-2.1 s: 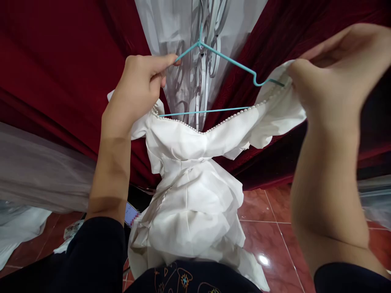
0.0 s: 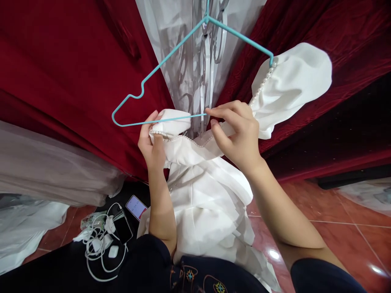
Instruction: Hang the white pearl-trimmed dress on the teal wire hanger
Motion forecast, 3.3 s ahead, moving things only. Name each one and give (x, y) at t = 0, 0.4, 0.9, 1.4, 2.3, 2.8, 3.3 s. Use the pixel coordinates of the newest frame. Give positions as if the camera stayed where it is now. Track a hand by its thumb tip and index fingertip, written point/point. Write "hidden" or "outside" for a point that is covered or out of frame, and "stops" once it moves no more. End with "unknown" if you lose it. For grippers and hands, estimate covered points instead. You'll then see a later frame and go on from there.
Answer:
teal wire hanger: (205, 73) (201, 71) (196, 75) (213, 71) (221, 70) (219, 68) (203, 70)
left hand: (158, 127)/(158, 118) (155, 118)/(159, 121) (146, 113)/(153, 118) (163, 121)/(166, 121) (136, 95)/(137, 76) (183, 110)/(188, 121) (171, 107)/(172, 115)
right hand: (214, 123)/(202, 116) (238, 101)/(261, 61) (309, 90)/(309, 80) (228, 113)/(220, 113) (228, 115)/(224, 117) (230, 112)/(223, 115) (272, 123)/(275, 107)

